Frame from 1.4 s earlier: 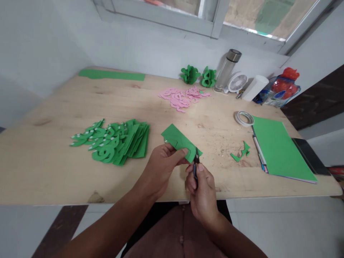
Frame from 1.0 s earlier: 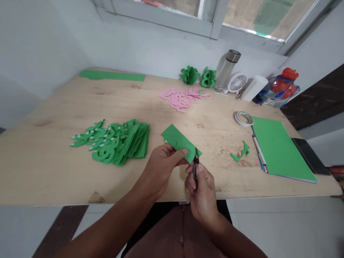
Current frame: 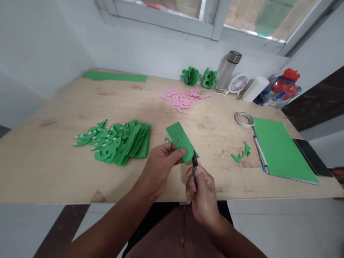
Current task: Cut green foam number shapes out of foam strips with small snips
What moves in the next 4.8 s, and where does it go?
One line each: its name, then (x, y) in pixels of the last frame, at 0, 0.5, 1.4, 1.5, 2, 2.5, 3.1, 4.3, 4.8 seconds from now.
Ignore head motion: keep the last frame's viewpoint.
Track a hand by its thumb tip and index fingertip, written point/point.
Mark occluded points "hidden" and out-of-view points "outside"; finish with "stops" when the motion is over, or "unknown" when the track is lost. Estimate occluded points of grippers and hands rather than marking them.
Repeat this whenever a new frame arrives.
green foam strip with traced number: (182, 142) (182, 142) (183, 143) (183, 143) (185, 147) (185, 146) (186, 149) (189, 151) (188, 151)
left hand: (191, 150)/(190, 152) (191, 150)/(192, 153) (191, 152)/(192, 154) (191, 151)/(190, 155) (191, 154)/(187, 159) (189, 155)/(184, 160) (190, 157)/(187, 162) (190, 158)/(186, 165) (189, 159)/(186, 165)

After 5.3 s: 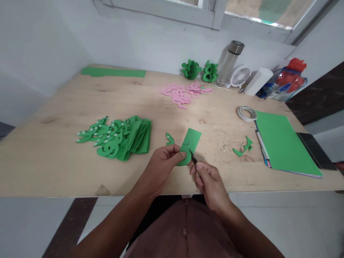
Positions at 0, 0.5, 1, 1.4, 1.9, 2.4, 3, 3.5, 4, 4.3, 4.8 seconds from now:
green foam strip with traced number: (189, 146) (189, 147) (190, 147) (190, 148) (188, 147) (191, 151) (190, 157) (184, 151) (183, 149) (185, 152) (186, 153)
small black and blue snips: (195, 162) (196, 161) (198, 162) (197, 161) (200, 163) (207, 151) (204, 152) (206, 165) (212, 174) (205, 172) (204, 175)
left hand: (189, 153)/(187, 160) (190, 154)/(188, 161) (190, 154)/(188, 161) (189, 154)/(187, 161) (189, 154)/(186, 160) (194, 158)/(190, 164) (193, 159)/(186, 165) (190, 154)/(185, 156) (186, 153)/(180, 156) (189, 155)/(185, 157) (189, 156)/(185, 159)
right hand: (197, 161)/(192, 176) (198, 162)/(194, 176) (198, 161)/(195, 175) (198, 160)/(196, 175) (202, 163)/(197, 175) (195, 156)/(196, 160) (194, 158)/(197, 161) (199, 167)/(202, 163) (214, 173)/(202, 171) (207, 169)/(201, 177) (204, 169)/(195, 172)

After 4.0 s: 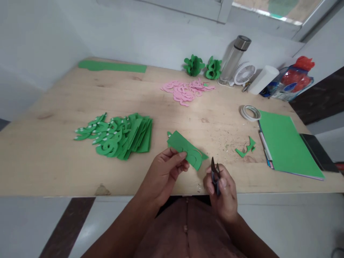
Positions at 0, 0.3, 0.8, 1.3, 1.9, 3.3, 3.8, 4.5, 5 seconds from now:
green foam strip with traced number: (187, 150) (188, 154) (189, 154) (194, 159) (192, 157) (193, 159) (192, 161) stops
small black and blue snips: (216, 176) (208, 174) (207, 177) hidden hidden hidden hidden hidden hidden
left hand: (190, 154)/(183, 157) (193, 157)/(188, 159) (193, 158)/(188, 161) (198, 163)/(194, 166) (194, 160)/(190, 169) (194, 163)/(191, 167) stops
right hand: (218, 176)/(205, 172) (211, 171)/(203, 178) (207, 171)/(198, 174) (206, 168)/(196, 173) (203, 167)/(196, 175) (205, 168)/(202, 180) (204, 170)/(199, 181) (204, 173)/(197, 174) (202, 173)/(198, 178)

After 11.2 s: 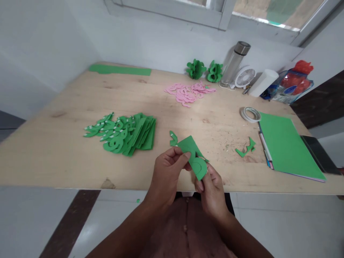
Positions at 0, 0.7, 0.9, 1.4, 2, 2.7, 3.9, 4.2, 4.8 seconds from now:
left hand: (193, 154)/(189, 159) (196, 154)/(190, 159) (194, 152)/(189, 158) (194, 153)/(190, 157) (198, 158)/(194, 161) (198, 159)/(194, 162) (196, 158)/(192, 162) (196, 158)/(192, 161) (192, 155)/(186, 159)
right hand: (200, 166)/(197, 174) (202, 166)/(198, 176) (202, 166)/(196, 173) (204, 165)/(197, 171) (202, 165)/(202, 176) (203, 164)/(204, 182) (202, 164)/(199, 174) stops

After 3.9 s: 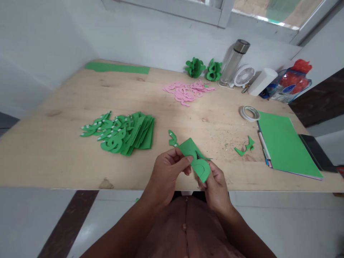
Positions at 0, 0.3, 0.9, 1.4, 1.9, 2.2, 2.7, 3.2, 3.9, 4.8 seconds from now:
green foam strip with traced number: (194, 157) (194, 158) (190, 159) (188, 160) (187, 159) (190, 161) (190, 161) (190, 161) (190, 162) (193, 165)
left hand: (195, 158)/(191, 161) (195, 157)/(192, 161) (191, 155)/(185, 159) (191, 153)/(182, 155) (189, 153)/(182, 156) (192, 155)/(186, 158) (192, 154)/(187, 158) (193, 153)/(187, 159) (194, 152)/(189, 159) (196, 156)/(192, 163)

